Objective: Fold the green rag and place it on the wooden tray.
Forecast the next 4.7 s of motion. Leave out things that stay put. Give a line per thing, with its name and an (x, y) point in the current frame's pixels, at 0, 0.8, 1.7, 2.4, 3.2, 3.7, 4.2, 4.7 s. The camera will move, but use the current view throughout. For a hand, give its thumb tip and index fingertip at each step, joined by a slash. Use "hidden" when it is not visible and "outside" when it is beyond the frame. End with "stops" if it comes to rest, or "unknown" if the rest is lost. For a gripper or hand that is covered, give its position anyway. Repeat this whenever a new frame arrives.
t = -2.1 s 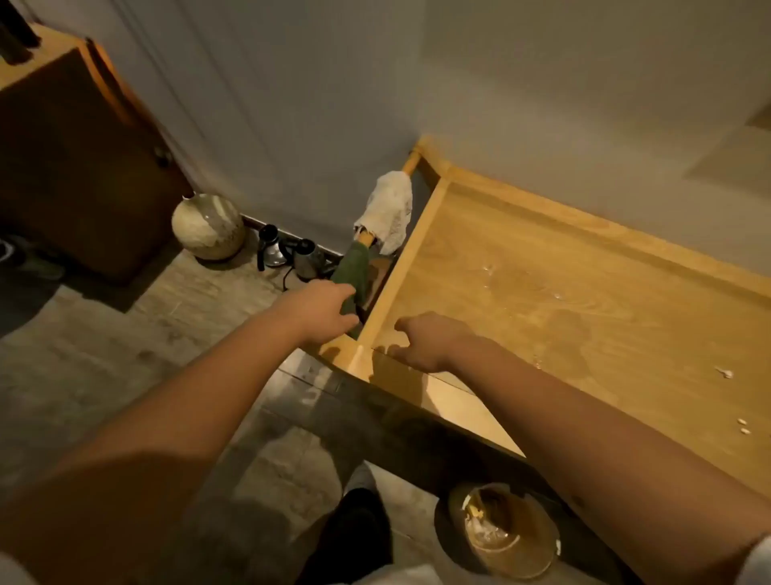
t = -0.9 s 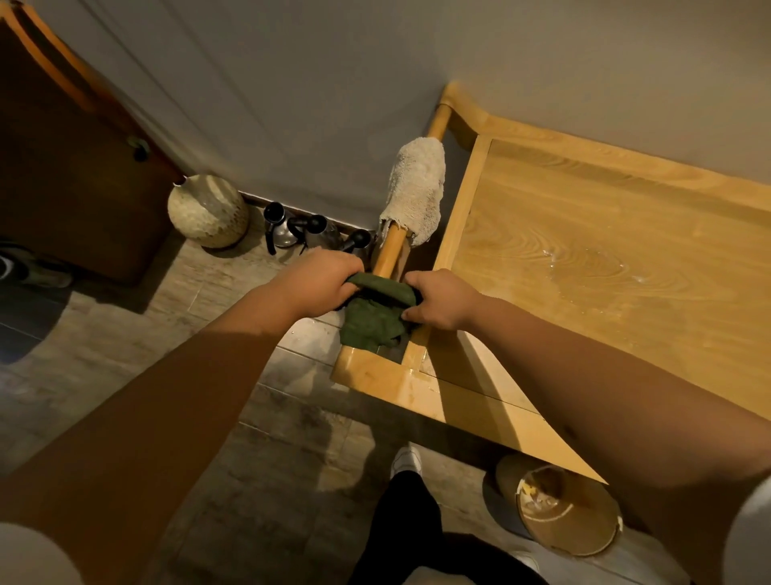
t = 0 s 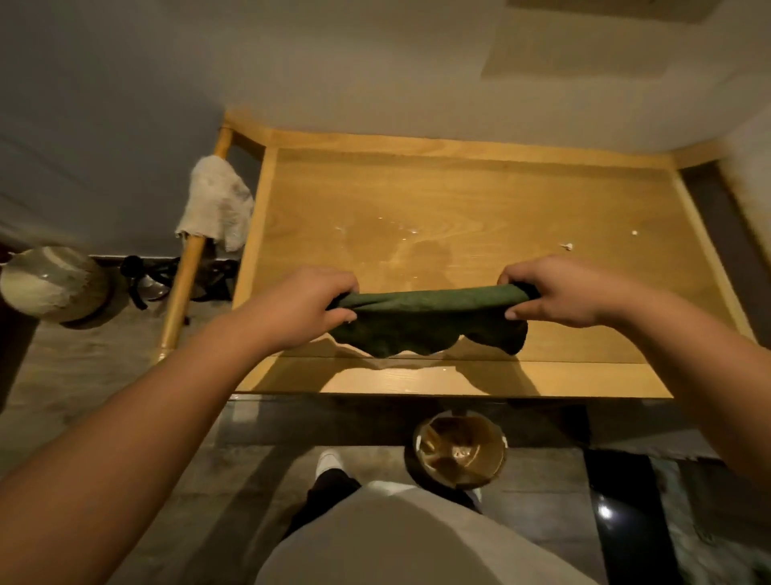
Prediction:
green rag: (428, 320) (512, 370) (499, 384) (556, 377) (542, 367) (540, 348) (540, 355) (540, 355)
left hand: (356, 315)/(355, 306) (451, 420)/(456, 409) (457, 406)/(444, 398) (618, 442)/(582, 403) (524, 322)/(521, 321) (523, 344)/(525, 339) (526, 430)/(532, 371) (530, 504)/(510, 438)
right hand: (503, 315)/(499, 305) (603, 416)/(577, 406) (463, 348)/(446, 343) (608, 356)/(581, 346) (571, 329)/(564, 315) (577, 341)/(572, 335) (581, 430)/(572, 368) (576, 503)/(559, 446)

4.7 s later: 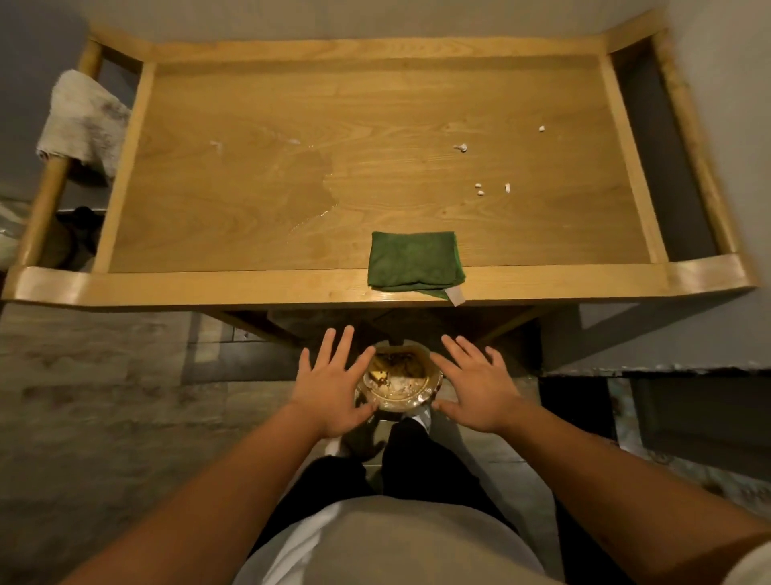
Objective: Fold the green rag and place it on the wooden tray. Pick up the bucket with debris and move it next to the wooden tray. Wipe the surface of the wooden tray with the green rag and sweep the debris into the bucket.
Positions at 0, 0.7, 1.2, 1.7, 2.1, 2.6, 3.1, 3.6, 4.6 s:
green rag: (414, 262) (414, 262) (414, 262) (414, 262) (414, 262) (414, 262) (414, 262) (414, 262) (448, 278)
beige plastic bucket: (399, 378) (399, 378) (399, 378) (396, 374) (394, 393) (411, 388) (418, 354) (423, 331) (489, 330)
left hand: (379, 400)/(372, 342) (359, 431)/(362, 389) (374, 413)/(373, 394) (376, 402)/(376, 403) (371, 421)/(371, 419) (402, 422)/(399, 421) (406, 379)/(403, 389) (414, 359)/(411, 364) (468, 354)/(462, 359)
right hand: (431, 400)/(430, 350) (398, 440)/(418, 402) (410, 409)/(420, 401) (416, 403)/(418, 401) (420, 420)/(422, 416) (450, 421)/(453, 412) (451, 391)/(450, 387) (446, 313)/(439, 294) (480, 278)/(448, 268)

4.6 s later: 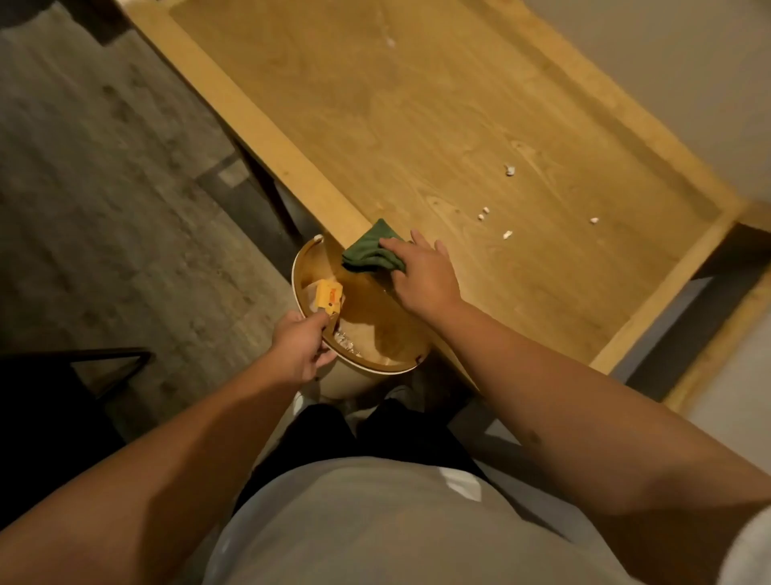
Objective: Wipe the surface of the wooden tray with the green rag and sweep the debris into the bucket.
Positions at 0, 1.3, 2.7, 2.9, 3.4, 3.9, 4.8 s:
green rag: (378, 250) (545, 229) (592, 173) (591, 181) (577, 176) (524, 194) (393, 290)
beige plastic bucket: (359, 314) (377, 309) (374, 304) (377, 298) (385, 295) (376, 298) (351, 306)
left hand: (330, 317)/(322, 316) (336, 311)/(331, 308) (331, 309)/(325, 306) (329, 310)/(324, 311) (334, 305)/(329, 302) stops
right hand: (396, 270)/(380, 238) (520, 268)/(527, 227) (610, 187)/(602, 168) (550, 197)/(584, 168) (531, 202)/(561, 164) (486, 228)/(508, 180) (389, 345)/(378, 290)

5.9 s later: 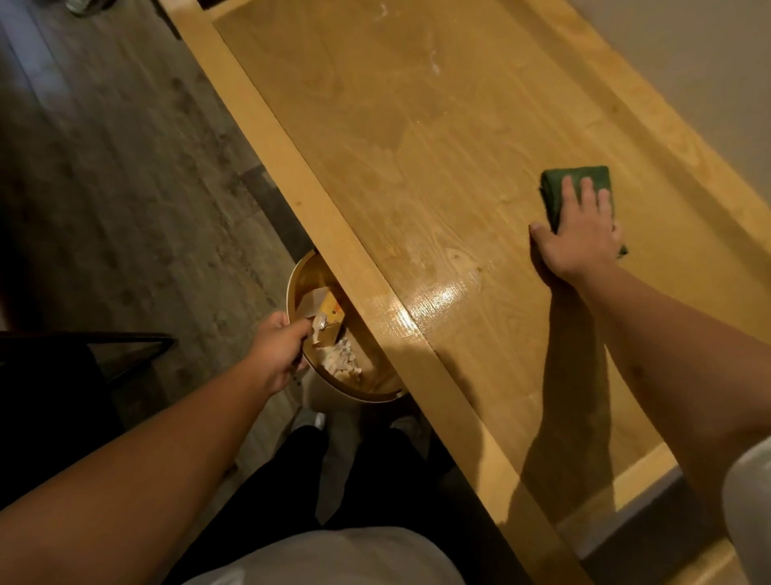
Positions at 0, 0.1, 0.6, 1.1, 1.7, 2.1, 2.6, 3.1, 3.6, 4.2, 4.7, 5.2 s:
green rag: (579, 205) (548, 210) (394, 286) (323, 288) (556, 154) (497, 115) (408, 132) (330, 176) (300, 222) (415, 71) (444, 60) (307, 134)
beige plastic bucket: (342, 334) (342, 334) (343, 331) (331, 320) (300, 265) (299, 260) (286, 244) (281, 238) (277, 239) (275, 226) (265, 216) (257, 206)
left hand: (310, 330)/(301, 326) (311, 329)/(304, 325) (310, 325)/(306, 323) (297, 309)/(289, 311) (273, 251)/(270, 247) (274, 246)/(269, 244) (259, 230)/(253, 233) (255, 224)/(253, 225) (251, 225)/(246, 226) (240, 212)/(237, 215) (234, 199)/(233, 203) (228, 193)/(226, 195)
right hand: (533, 222)/(569, 182) (509, 230)/(534, 187) (382, 322)/(372, 276) (344, 296)/(317, 267) (514, 161)/(558, 143) (459, 131)/(498, 95) (380, 165)/(399, 115) (314, 213)/(319, 162) (287, 254)/(282, 233) (417, 78)/(417, 64) (413, 78)/(444, 47) (297, 165)/(300, 124)

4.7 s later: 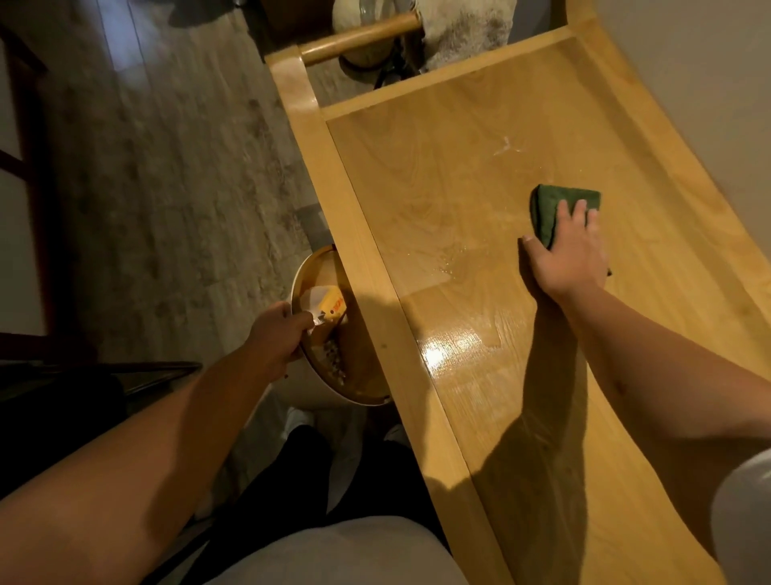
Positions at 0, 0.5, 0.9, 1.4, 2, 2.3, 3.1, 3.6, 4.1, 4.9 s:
green rag: (566, 221) (406, 271) (323, 295) (445, 227) (534, 139) (468, 152) (311, 281) (442, 155) (451, 111) (247, 209)
beige plastic bucket: (339, 334) (305, 329) (218, 303) (237, 265) (298, 229) (298, 237) (247, 246) (242, 220) (224, 167) (176, 169)
left hand: (312, 316)/(309, 312) (309, 312)/(306, 311) (298, 310)/(296, 309) (283, 291)/(279, 291) (288, 290)/(281, 290) (283, 289)/(283, 286) (282, 277)/(277, 283) (260, 261)/(252, 261) (237, 232)/(238, 226) (229, 234)/(227, 236)
right hand: (528, 232)/(566, 203) (389, 302)/(400, 257) (324, 328)/(315, 292) (445, 226)/(444, 213) (506, 158)/(539, 123) (453, 179)/(468, 138) (309, 291)/(298, 280) (444, 155)/(441, 140) (437, 129)/(462, 94) (260, 220)/(255, 206)

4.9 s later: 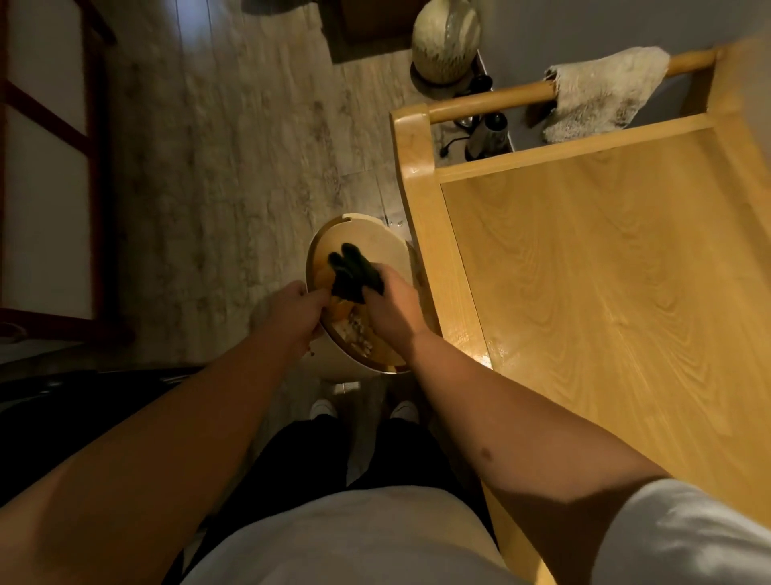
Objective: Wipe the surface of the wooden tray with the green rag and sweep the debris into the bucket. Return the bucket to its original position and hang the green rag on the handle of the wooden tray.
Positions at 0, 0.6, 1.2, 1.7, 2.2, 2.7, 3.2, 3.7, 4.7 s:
green rag: (354, 273) (367, 368) (365, 438) (415, 469) (444, 459) (418, 462) (375, 486) (255, 475) (326, 185)
beige plastic bucket: (360, 297) (333, 340) (350, 403) (389, 428) (419, 421) (400, 440) stops
left hand: (330, 293)/(326, 293) (293, 341)/(293, 337) (305, 396)/(307, 386) (355, 435)/(356, 433) (392, 438)/(393, 429) (372, 443)/(369, 441) (376, 481)/(393, 476) (243, 470)/(280, 464) (337, 150)/(334, 160)
right hand: (367, 287)/(361, 268) (365, 370)/(361, 345) (366, 462)/(371, 442) (419, 494)/(425, 476) (444, 472)/(452, 460) (421, 472)/(417, 471) (383, 503)/(377, 490) (280, 491)/(274, 483) (365, 214)/(362, 202)

